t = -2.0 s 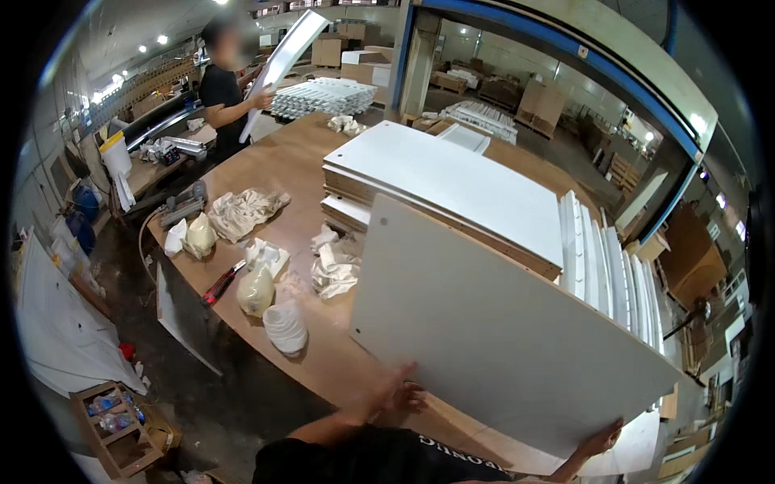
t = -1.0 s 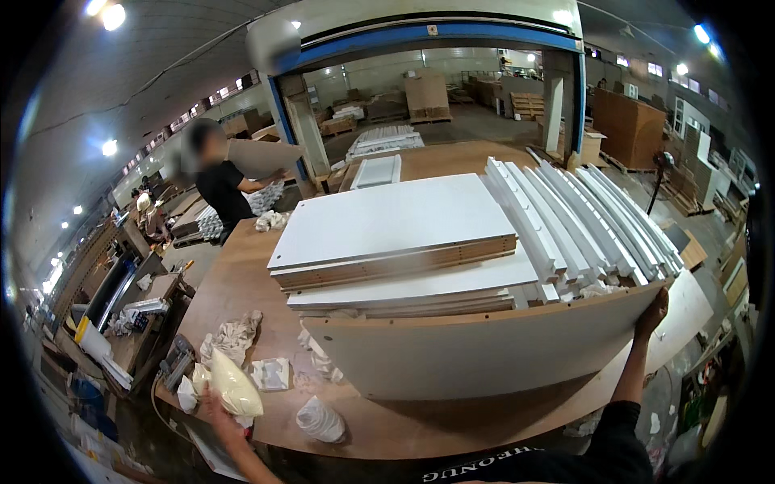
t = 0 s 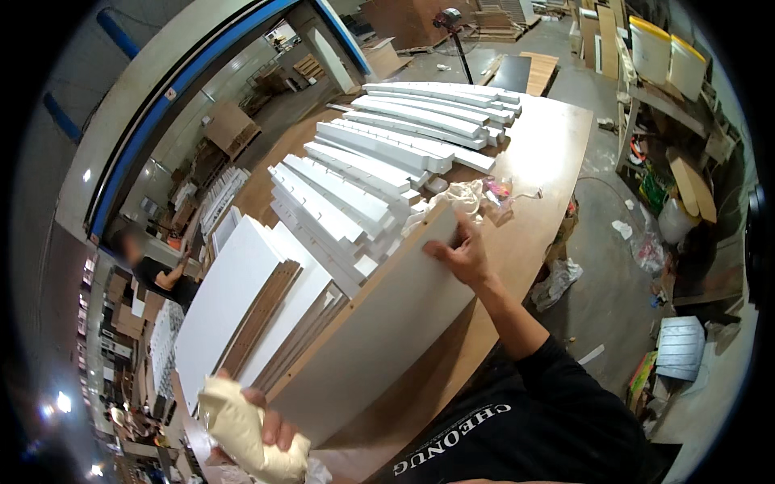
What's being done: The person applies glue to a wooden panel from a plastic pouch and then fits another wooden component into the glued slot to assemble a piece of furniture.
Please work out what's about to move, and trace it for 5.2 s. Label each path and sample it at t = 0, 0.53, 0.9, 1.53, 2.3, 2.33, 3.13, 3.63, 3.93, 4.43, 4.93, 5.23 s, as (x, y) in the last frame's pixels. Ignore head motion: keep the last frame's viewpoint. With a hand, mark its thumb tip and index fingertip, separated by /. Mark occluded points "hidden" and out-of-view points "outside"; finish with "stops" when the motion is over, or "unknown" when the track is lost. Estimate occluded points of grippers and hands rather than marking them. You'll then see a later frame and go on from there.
large white wooden panel: (375, 333) (410, 316) (415, 316) (414, 320) (390, 328) (388, 329) (366, 331) (369, 330) (369, 327) (361, 337) (355, 362) (359, 364)
pale yellow glue pouch: (252, 433) (361, 275) (374, 260) (377, 258) (243, 382) (246, 386) (282, 351) (286, 346) (283, 345) (260, 379) (248, 418) (242, 412)
left hand: (209, 445)/(220, 378) (346, 275)/(309, 233) (361, 254)/(316, 211) (360, 253)/(311, 206) (207, 400)/(218, 340) (215, 412)/(226, 353) (274, 372)/(236, 324) (277, 363)/(234, 315) (275, 363)/(232, 317) (243, 405)/(222, 358) (227, 445)/(233, 410) (234, 433)/(214, 390)
right hand: (422, 246)/(427, 222) (434, 273)/(441, 240) (431, 277)/(441, 244) (431, 277)/(441, 244) (420, 263)/(428, 234) (419, 262)/(427, 232) (410, 252)/(430, 206) (408, 253)/(429, 208) (407, 254)/(428, 208) (407, 257)/(428, 209) (441, 218)/(445, 195) (446, 219)/(447, 198)

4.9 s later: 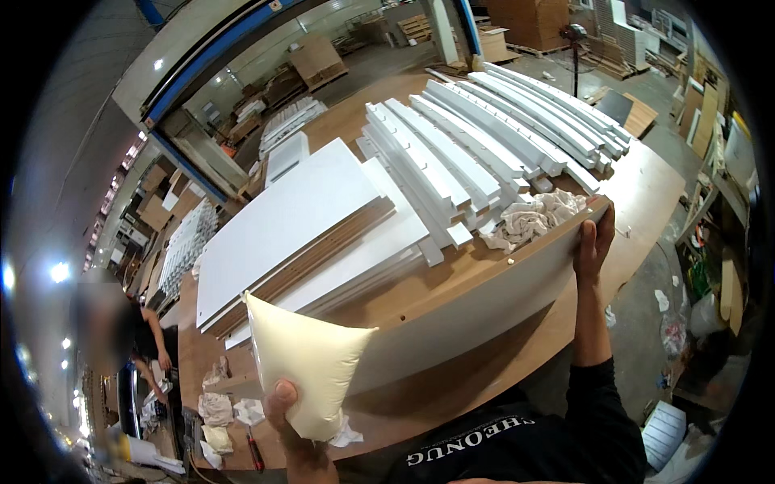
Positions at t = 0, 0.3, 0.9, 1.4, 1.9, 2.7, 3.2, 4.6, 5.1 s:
large white wooden panel: (442, 329) (446, 332) (448, 333) (449, 334) (425, 347) (425, 343) (426, 343) (405, 344) (408, 343)
pale yellow glue pouch: (306, 361) (311, 354) (330, 348) (334, 349) (243, 381) (250, 389) (248, 389) (207, 406) (180, 414)
left hand: (269, 390)/(285, 343) (297, 382)/(272, 313) (318, 372)/(277, 297) (324, 378)/(280, 302) (231, 406)/(205, 361) (247, 407)/(208, 353) (244, 406)/(204, 356) (204, 415)/(173, 381) (177, 419)/(148, 395)
right hand: (594, 221)/(594, 202) (598, 225)/(596, 206) (601, 233)/(600, 209) (600, 233)/(601, 210) (605, 226)/(600, 207) (604, 219)/(601, 202) (604, 219)/(602, 201) (607, 214)/(607, 195) (608, 211)/(607, 194)

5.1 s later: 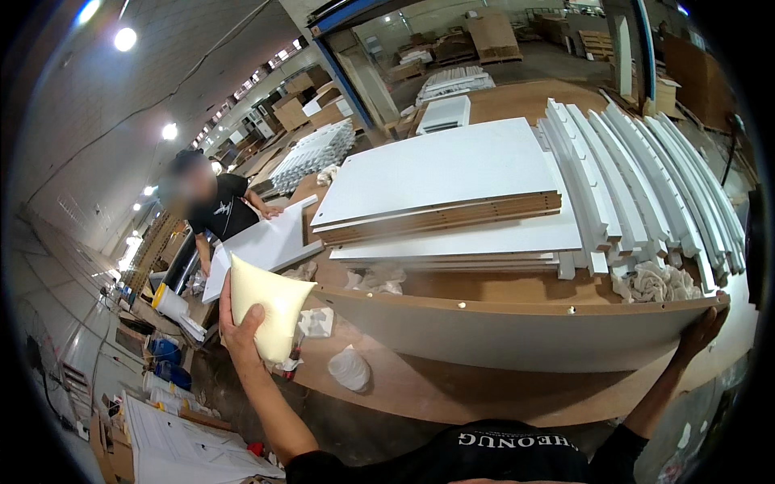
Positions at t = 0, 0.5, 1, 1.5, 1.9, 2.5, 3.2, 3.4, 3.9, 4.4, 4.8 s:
large white wooden panel: (506, 338) (506, 338) (507, 338) (509, 337) (513, 335) (526, 321) (536, 323) (534, 315) (528, 302) (512, 315) (557, 323)
pale yellow glue pouch: (269, 306) (272, 305) (275, 306) (276, 306) (265, 339) (313, 365) (313, 340) stops
white glue pouch: (349, 369) (349, 369) (349, 369) (349, 369) (349, 369) (349, 369) (349, 369) (348, 365) (324, 385) (392, 397) (473, 410)
left hand: (259, 309)/(234, 271) (263, 305)/(240, 271) (267, 307)/(244, 271) (269, 307)/(245, 270) (240, 348)/(254, 327) (306, 366)/(312, 360) (351, 377)/(327, 372) (364, 370)/(342, 368) (308, 385)/(323, 361) (376, 400)/(391, 370) (429, 411)/(438, 349)
right hand: (716, 309)/(720, 294) (716, 309)/(722, 294) (716, 309)/(721, 293) (717, 308)/(722, 292) (715, 305)/(719, 290) (731, 292)/(734, 282) (731, 287)/(738, 281) (728, 284)/(734, 277) (723, 277)/(724, 266) (719, 281)/(719, 269) (686, 289)/(698, 275)

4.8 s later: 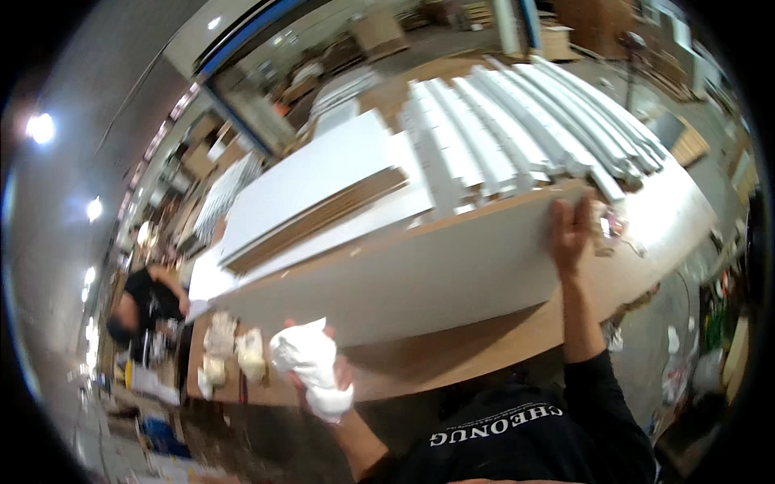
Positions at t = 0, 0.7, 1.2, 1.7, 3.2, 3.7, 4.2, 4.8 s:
large white wooden panel: (418, 281) (521, 266) (527, 267) (526, 266) (511, 261) (496, 259) (489, 264) (457, 271)
white glue pouch: (311, 365) (575, 198) (582, 180) (580, 178) (558, 171) (525, 178) (476, 193) (406, 205)
left hand: (286, 373)/(288, 325) (539, 230)/(481, 158) (543, 208)/(509, 145) (543, 210)/(506, 145) (516, 212)/(487, 145) (483, 226)/(460, 161) (444, 239)/(417, 180) (393, 252)/(366, 195)
right hand: (555, 206)/(572, 188) (536, 233)/(553, 208) (539, 236)/(551, 210) (540, 236)/(552, 208) (538, 233)/(552, 207) (537, 233)/(553, 206) (542, 230)/(557, 204) (548, 228)/(561, 204)

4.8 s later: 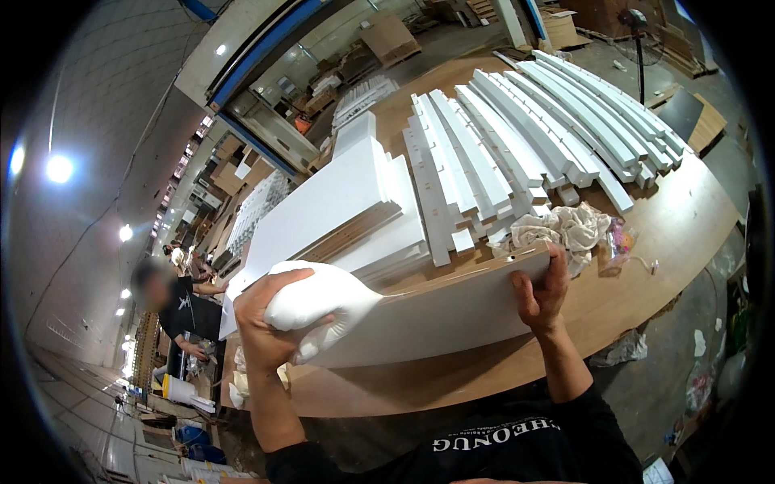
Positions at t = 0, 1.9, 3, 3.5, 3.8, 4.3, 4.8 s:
large white wooden panel: (418, 321) (399, 330) stops
white glue pouch: (317, 300) (236, 333) (219, 336) (212, 338) stops
left hand: (337, 318)/(309, 274) (248, 340)/(231, 317) (224, 338)/(213, 323) (216, 338)/(204, 325) (213, 338)/(202, 327) (210, 338)/(199, 330) (213, 341)/(203, 333)
right hand: (518, 273)/(535, 245) (575, 255)/(596, 234) (590, 248)/(596, 226) (602, 242)/(612, 222) (604, 242)/(617, 222) (605, 240)/(617, 221) (601, 239)/(608, 219)

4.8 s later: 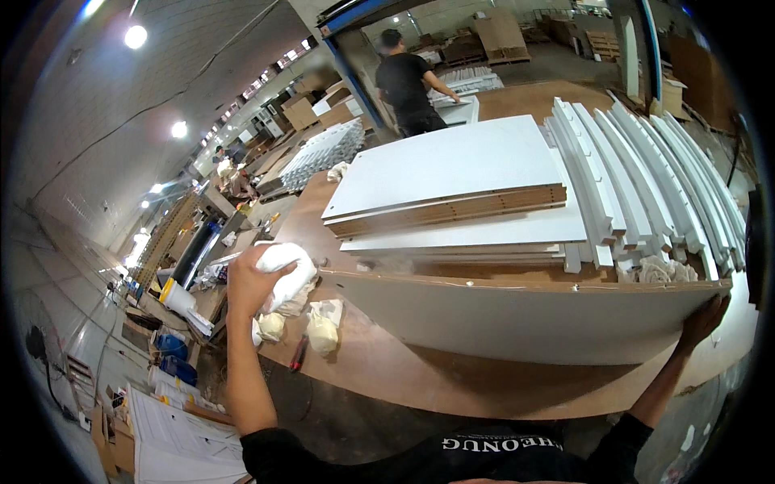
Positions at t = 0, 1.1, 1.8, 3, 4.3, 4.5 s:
large white wooden panel: (511, 324) (530, 320) (644, 317) (611, 323) (618, 335) (623, 330)
white glue pouch: (287, 269) (356, 366) hidden hidden (450, 385) (450, 385)
long white wooden rail: hidden hidden (747, 203) (639, 156) (602, 172) (596, 172)
left hand: (291, 268)/(277, 253) (366, 355)/(356, 353) (727, 256)/(717, 220) (574, 333)/(574, 260) (583, 332)/(599, 266) (586, 324)/(597, 265)
right hand: (719, 297)/(722, 285) (711, 297)/(718, 287) (689, 311)/(685, 300) (631, 223)/(637, 208) (634, 237)/(601, 209) (637, 242)/(599, 212)

